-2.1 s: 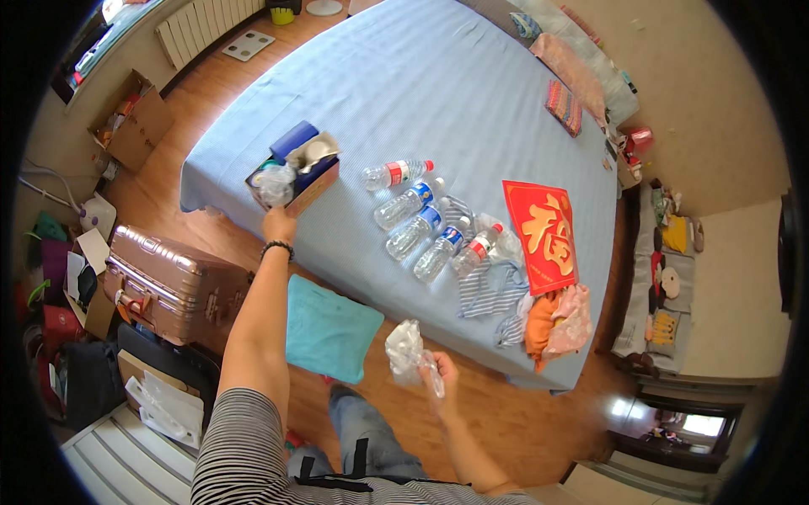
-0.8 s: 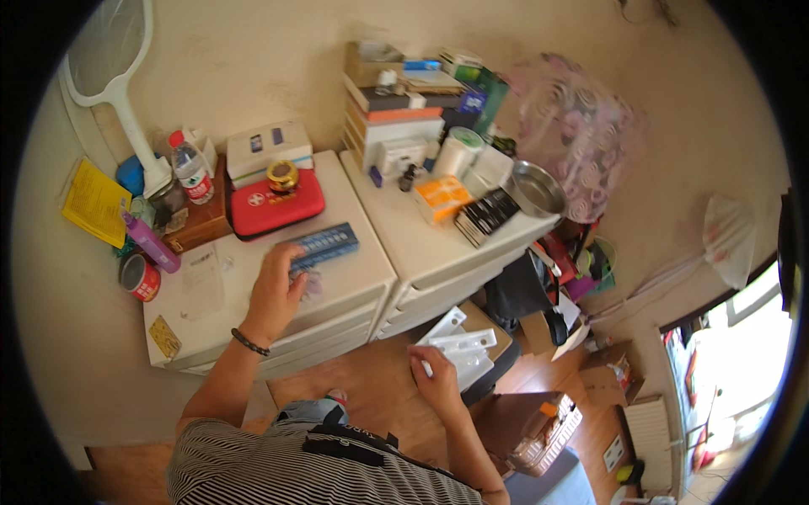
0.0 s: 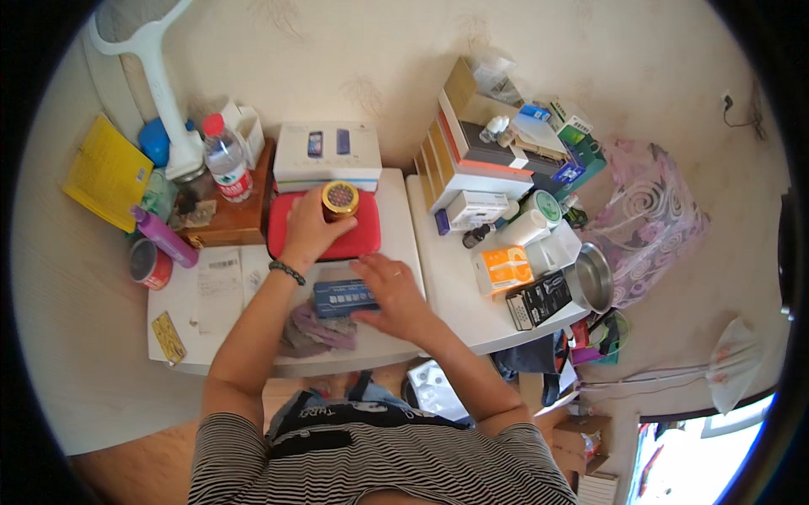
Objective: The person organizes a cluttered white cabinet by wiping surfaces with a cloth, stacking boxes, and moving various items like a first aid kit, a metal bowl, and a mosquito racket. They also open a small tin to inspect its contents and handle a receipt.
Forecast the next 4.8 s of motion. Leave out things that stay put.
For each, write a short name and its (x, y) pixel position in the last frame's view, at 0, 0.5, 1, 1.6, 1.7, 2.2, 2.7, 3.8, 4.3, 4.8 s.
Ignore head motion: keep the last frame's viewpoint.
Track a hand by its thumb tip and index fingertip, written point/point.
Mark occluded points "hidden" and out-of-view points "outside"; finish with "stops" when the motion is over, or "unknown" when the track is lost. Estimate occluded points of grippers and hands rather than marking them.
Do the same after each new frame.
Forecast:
blue medicine box: (346, 297) (452, 288) (478, 310) (490, 318) stops
small gold jar: (339, 199) (339, 269) (448, 259) (462, 259) stops
red first aid kit: (329, 230) (329, 230) (329, 230) (329, 230) (329, 223) (333, 239) (311, 223) (506, 281) (544, 286) (544, 286)
gray and purple cloth: (316, 332) (316, 332) (316, 332) (316, 332) (316, 332) (316, 332) (346, 305) (564, 293) (593, 304) (369, 178)
left hand: (351, 221)/(331, 189) (342, 300)/(326, 253) (445, 280)/(445, 244) (316, 242)/(303, 200) (300, 250)/(281, 214) (274, 250)/(276, 236) (279, 243)/(270, 222) (480, 266)/(481, 259) (476, 271)/(469, 225) (291, 171)/(279, 158)
right hand: (361, 304)/(362, 257) (454, 313)/(474, 285) (485, 337)/(496, 317) (378, 306)/(395, 264) (361, 258)/(389, 226) (387, 244)/(398, 224) (345, 304)/(342, 292) (563, 307)/(572, 292) (584, 316)/(594, 303) (380, 169)/(380, 152)

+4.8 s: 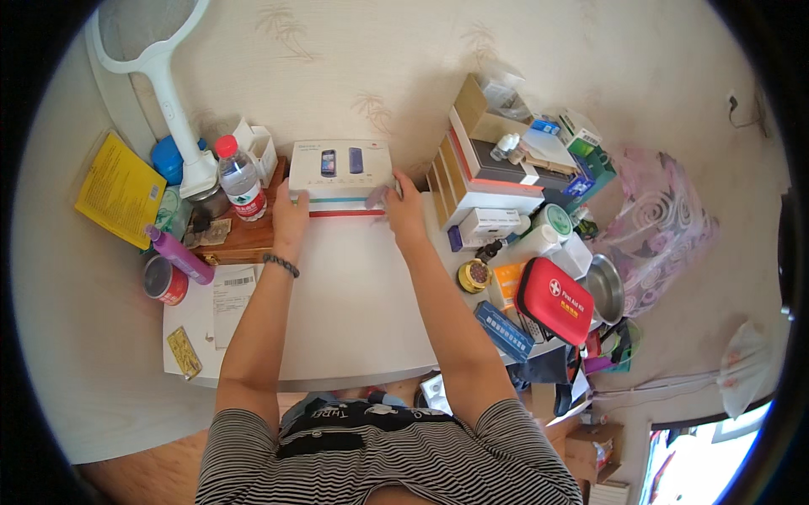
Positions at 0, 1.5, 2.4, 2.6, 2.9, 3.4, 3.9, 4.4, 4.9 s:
gray and purple cloth: (380, 197) (286, 244) (367, 266) (321, 235) (415, 259) (419, 232) (310, 199) (348, 202) (399, 259)
white phone box: (341, 169) (353, 225) (350, 227) (351, 223) (353, 223) (343, 302) (344, 323) (344, 327) (344, 332)
flat red tin: (345, 213) hidden (341, 273) (346, 272) (354, 270) hidden hidden hidden hidden
left hand: (304, 191)/(291, 178) (320, 273)/(299, 232) (320, 266)/(300, 225) (304, 268)/(292, 230) (310, 228)/(309, 215) (295, 325)/(284, 296) (298, 351)/(282, 310) unknown
right hand: (391, 188)/(390, 171) (293, 244)/(285, 218) (333, 221)/(343, 191) (331, 280)/(313, 258) (415, 242)/(413, 225) (418, 233)/(422, 211) (313, 222)/(309, 196) (351, 208)/(362, 184) (398, 283)/(398, 263)

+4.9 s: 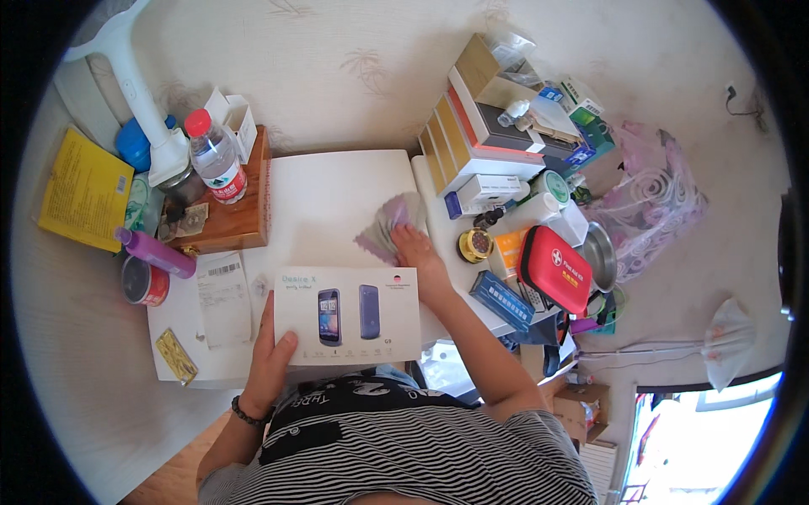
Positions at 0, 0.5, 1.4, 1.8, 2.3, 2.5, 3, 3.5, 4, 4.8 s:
gray and purple cloth: (392, 226) (382, 225) (370, 221) (393, 216) (446, 272) (425, 285) (311, 331) (358, 304) (402, 332) (394, 316)
white phone box: (346, 314) (347, 314) (347, 317) (344, 314) (356, 314) (336, 323) (327, 312) (317, 308) (324, 311) (333, 311)
left hand: (293, 336)/(278, 296) (294, 335)/(278, 293) (291, 337)/(278, 298) (290, 334)/(277, 295) (295, 334)/(282, 292) (283, 348)/(265, 305) (267, 330)/(257, 297) (255, 328)/(251, 295) (306, 369)/(263, 303) (276, 333)/(278, 303)
right hand: (396, 254)/(395, 233) (400, 214)/(416, 187) (358, 256)/(360, 212) (392, 229)/(400, 197) (409, 308)/(422, 275) (413, 307)/(412, 287) (305, 351)/(298, 301) (358, 331)/(349, 297) (406, 331)/(398, 301) (398, 317)/(392, 313)

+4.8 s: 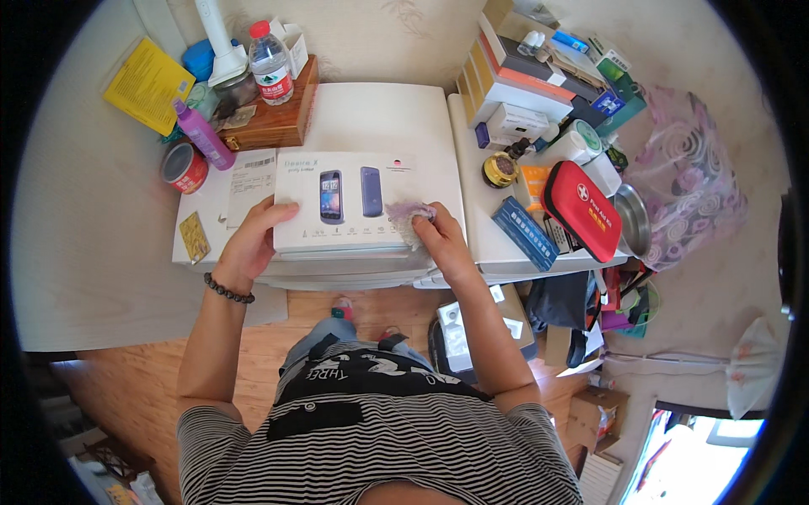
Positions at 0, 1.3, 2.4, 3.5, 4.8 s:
gray and purple cloth: (410, 220) (422, 191) (448, 192) (440, 288) (438, 301)
white phone box: (349, 201) (258, 207) stops
flat red tin: hidden (407, 199) (388, 193) (431, 256) (434, 266)
left hand: (289, 201)/(300, 190) (215, 237)/(220, 225) (343, 247)/(352, 228) (434, 286)/(427, 222) (434, 302)/(435, 219)
right hand: (413, 219)/(408, 219) (436, 212)/(426, 185) (406, 181)/(394, 159) (450, 262)/(440, 227) (451, 278)/(439, 232)

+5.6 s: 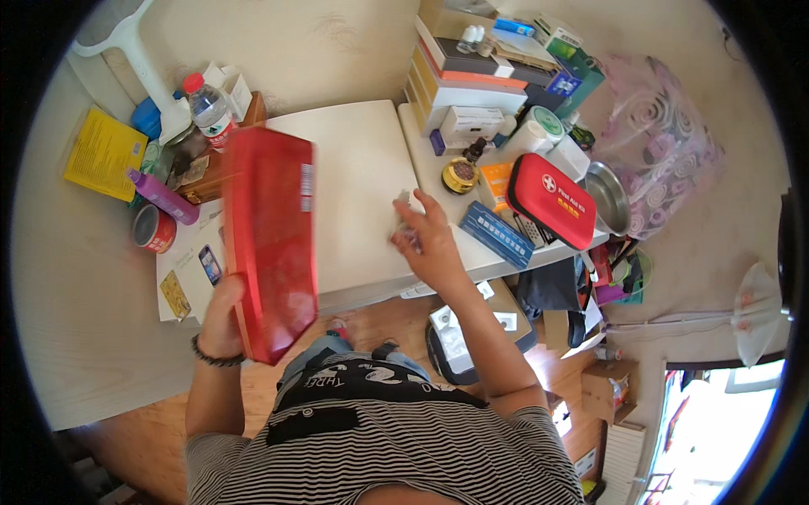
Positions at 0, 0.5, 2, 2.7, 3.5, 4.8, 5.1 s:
gray and purple cloth: (404, 221) (355, 129) (401, 284) (318, 124) (376, 163) (466, 273) (432, 204)
flat red tin: (271, 240) (203, 271) (202, 250) (179, 282) (199, 266) (386, 234) (383, 227)
left hand: (234, 281)/(263, 248) (175, 329)/(200, 292) (169, 293)/(194, 261) (160, 351)/(181, 303) (166, 319)/(192, 280) (387, 272)/(371, 204) (389, 270)/(368, 198)
right hand: (401, 234)/(402, 202) (330, 139)/(338, 118) (418, 269)/(399, 247) (331, 130)/(316, 113) (392, 182)/(370, 160) (474, 274)/(474, 247) (442, 218)/(437, 191)

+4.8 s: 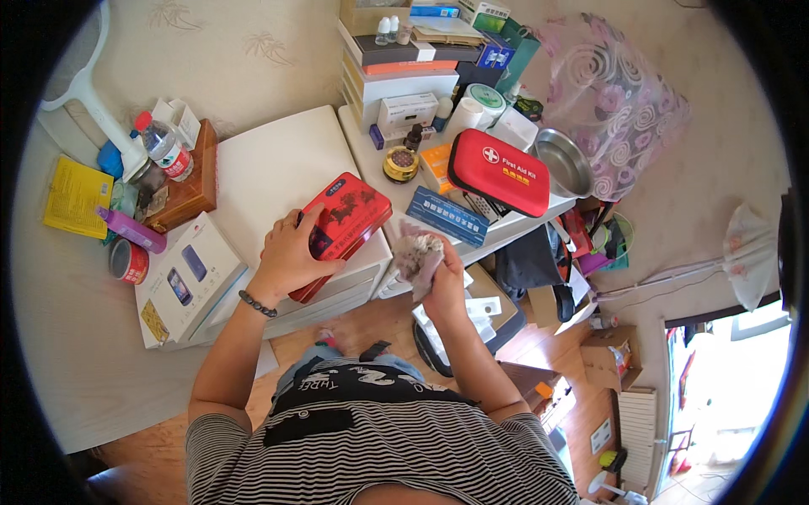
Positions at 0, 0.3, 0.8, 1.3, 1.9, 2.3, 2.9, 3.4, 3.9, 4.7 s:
gray and purple cloth: (417, 256) (372, 195) (309, 212) (371, 207) (356, 253) (365, 190) (332, 210) (359, 228) (365, 228) (367, 224)
flat red tin: (332, 231) (328, 225) (323, 233) (320, 233) (349, 197) (329, 211) (283, 133) (282, 140) (277, 124) (244, 118)
left hand: (338, 268)/(315, 205) (342, 266)/(310, 200) (320, 293)/(263, 233) (317, 293)/(270, 231) (300, 243)/(319, 229) (280, 241)/(328, 239) (231, 187)/(251, 163) (254, 179)/(258, 139) (277, 148)/(284, 124) (151, 248)/(138, 212)
right hand: (425, 256)/(420, 229) (385, 206)/(374, 180) (320, 229)/(309, 203) (381, 231)/(366, 208) (352, 255)/(361, 218) (356, 198)/(367, 157) (338, 216)/(331, 185) (365, 239)/(355, 208) (369, 241)/(360, 211) (361, 225)/(359, 202)

